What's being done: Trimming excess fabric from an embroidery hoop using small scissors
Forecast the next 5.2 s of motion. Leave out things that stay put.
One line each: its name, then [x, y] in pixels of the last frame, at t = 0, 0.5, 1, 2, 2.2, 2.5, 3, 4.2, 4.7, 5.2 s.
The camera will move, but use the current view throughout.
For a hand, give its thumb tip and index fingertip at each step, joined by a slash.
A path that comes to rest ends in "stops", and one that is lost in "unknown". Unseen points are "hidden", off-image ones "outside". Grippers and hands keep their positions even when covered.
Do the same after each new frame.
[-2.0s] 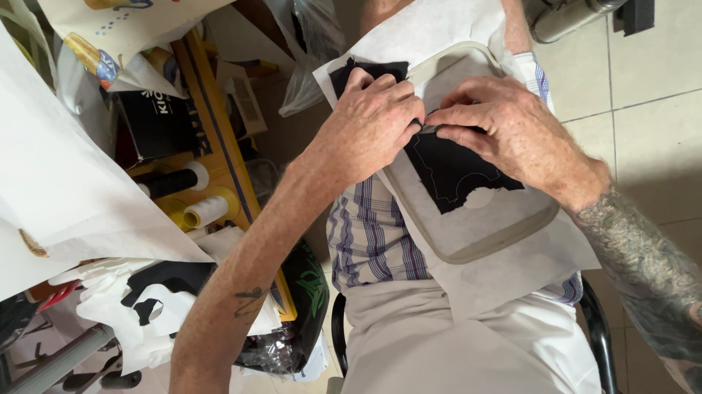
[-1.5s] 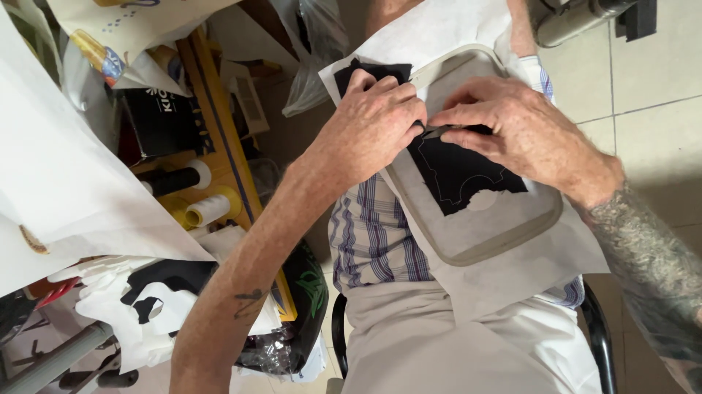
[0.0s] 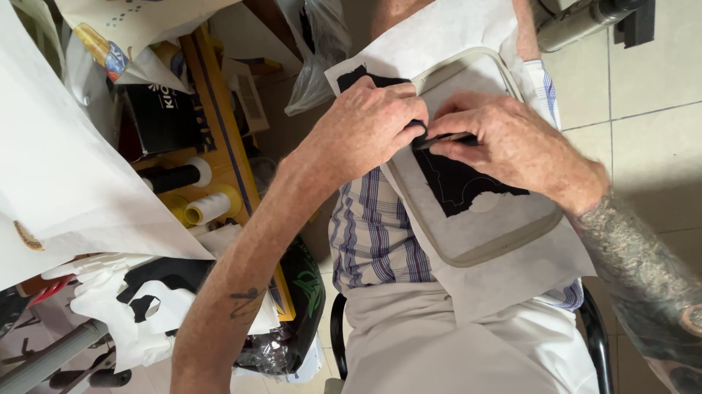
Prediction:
small metal thread snips: [444, 139] [455, 129] [433, 58] [511, 265] [415, 277] [324, 267] [281, 188] outside outside outside
embroidery hoop with stitched fabric: [474, 162] [460, 167] stops
black fabric offcut: [374, 81] [390, 104] [365, 118] [347, 228] [311, 235] [280, 222] [277, 166] outside outside outside
left hand: [422, 129]/[417, 128] [410, 113]/[409, 111] [368, 164]/[339, 27] [329, 236]/[332, 233] [264, 256]/[267, 238] [233, 265]/[226, 258] [194, 203]/[182, 189] unknown
right hand: [434, 155]/[424, 138] [444, 158]/[432, 120] [353, 117]/[360, 94] [490, 278]/[471, 253] [387, 281]/[375, 272] [320, 255]/[320, 289] [269, 167]/[296, 207] outside outside outside

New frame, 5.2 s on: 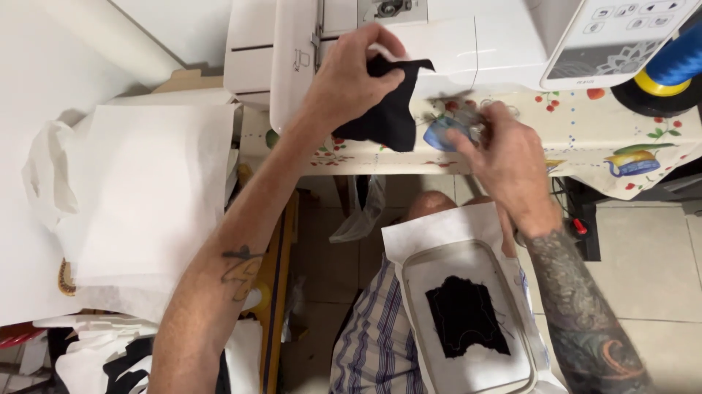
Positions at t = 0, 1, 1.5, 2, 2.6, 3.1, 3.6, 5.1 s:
small metal thread snips: [465, 118] [447, 137] [517, 221] [570, 284] [555, 310] [568, 318] [519, 300] [506, 314]
embroidery hoop with stitched fabric: [466, 318] [466, 318] [466, 318] [466, 318] [467, 315] [455, 305] [446, 319] [441, 317]
black fabric offcut: [387, 107] [375, 171] [153, 386] [140, 368] stops
left hand: [399, 73]/[400, 59] [317, 202]/[330, 186] outside/[89, 389] [222, 354]/[213, 348] [419, 305]/[399, 276] [436, 261]/[452, 232] [469, 271]/[505, 266] [472, 294]/[468, 298]
right hand: [447, 136]/[472, 122] [395, 162]/[418, 170] unknown

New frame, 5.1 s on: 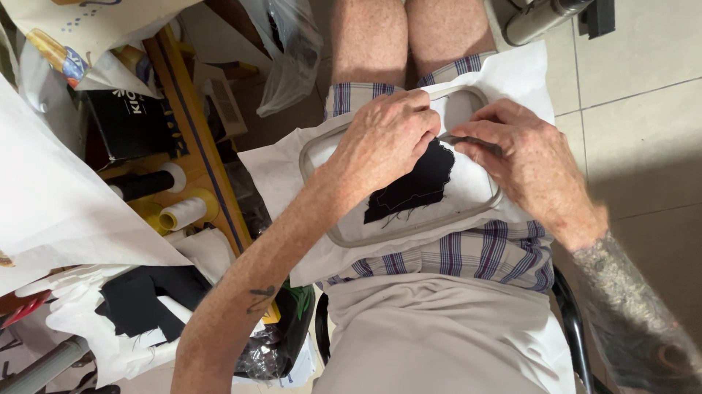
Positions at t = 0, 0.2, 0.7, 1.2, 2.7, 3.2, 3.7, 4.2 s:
small metal thread snips: [472, 143] [478, 150] [467, 146] [466, 152] [441, 161] [441, 161] [444, 167] [440, 159]
right hand: [457, 153]/[454, 128] [465, 160]/[465, 131] [453, 152]/[450, 132] [453, 160]/[456, 131] [431, 162]/[442, 149] [427, 162]/[440, 148] [428, 167]/[446, 152] [430, 157]/[442, 146]

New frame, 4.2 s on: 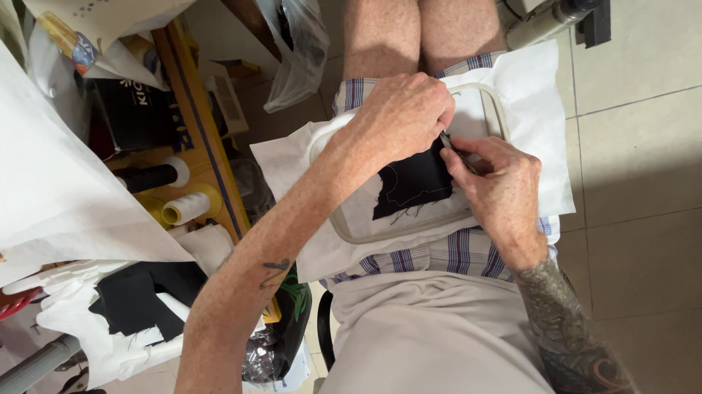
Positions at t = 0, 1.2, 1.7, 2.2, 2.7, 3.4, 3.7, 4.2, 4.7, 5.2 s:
small metal thread snips: [456, 152] [479, 141] [476, 134] [475, 129] [478, 132] [470, 130] [470, 132] [466, 133] [471, 136] [464, 137]
left hand: [438, 123]/[431, 132] [427, 109]/[425, 125] [435, 115]/[432, 124] [441, 118]/[436, 125] [436, 117]/[433, 124] [440, 115]/[436, 122] [438, 114]/[433, 123] stops
right hand: [446, 150]/[458, 140] [467, 157]/[470, 129] [462, 151]/[460, 121] [453, 143]/[447, 120] [462, 152]/[456, 125] [450, 145]/[442, 121] [451, 145]/[444, 126] [446, 149]/[440, 125] [453, 152]/[449, 125] [446, 154]/[441, 128]

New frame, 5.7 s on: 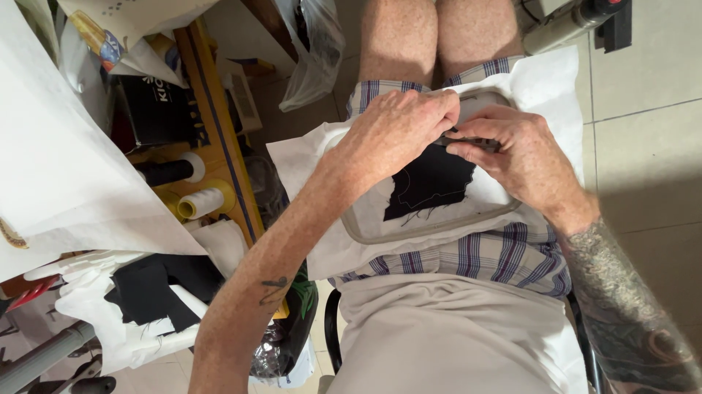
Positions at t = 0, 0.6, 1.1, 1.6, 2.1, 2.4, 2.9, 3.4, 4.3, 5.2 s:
small metal thread snips: [471, 141] [461, 143] [464, 135] [447, 132] [444, 135] [457, 136] [451, 153] [455, 154] [444, 166] [446, 163]
left hand: [435, 118]/[436, 123] [430, 118]/[430, 123] [413, 131]/[425, 133] [415, 136]/[409, 140] [416, 143]/[418, 140] [415, 141]/[420, 141] [413, 137]/[421, 136] [416, 139]/[425, 128] stops
right hand: [447, 156]/[445, 135] [441, 156]/[440, 136] [460, 157]/[446, 126] [447, 146]/[432, 127] [439, 148]/[428, 132] [454, 154]/[445, 127] [434, 164]/[437, 138] [440, 156]/[447, 140] [424, 160]/[433, 150] [424, 158]/[432, 148]

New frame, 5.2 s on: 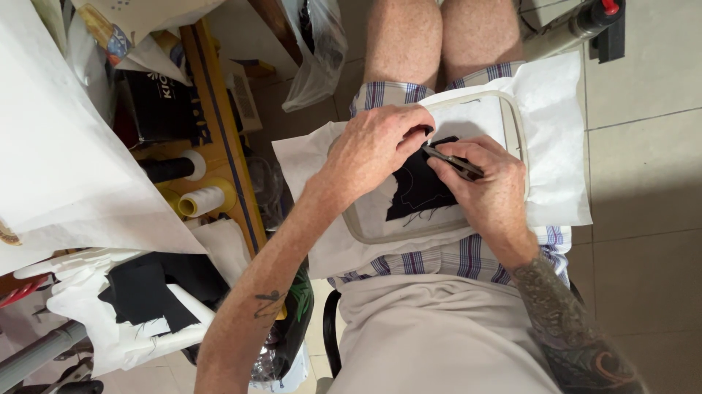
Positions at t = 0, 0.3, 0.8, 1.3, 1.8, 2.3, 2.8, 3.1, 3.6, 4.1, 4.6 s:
small metal thread snips: [454, 162] [456, 164] [453, 152] [452, 151] [450, 152] [445, 153] [457, 156] [473, 157] [465, 157] [450, 150] [439, 152]
left hand: [423, 134]/[433, 126] [420, 133]/[430, 126] [424, 133]/[431, 126] [420, 134]/[428, 126] [421, 131]/[428, 124] [414, 130]/[421, 125] [404, 127]/[412, 115] [391, 162]/[396, 152] [390, 145]/[425, 127] [401, 139]/[402, 145] [410, 140]/[410, 141]
right hand: [432, 157]/[441, 147] [432, 163]/[444, 147] [433, 153]/[435, 140] [436, 158]/[438, 139] [431, 154]/[430, 140] [426, 156]/[426, 141] [436, 163]/[438, 142] [454, 174]/[455, 144] [447, 171]/[448, 142] [431, 162]/[432, 135] [419, 155]/[419, 139]

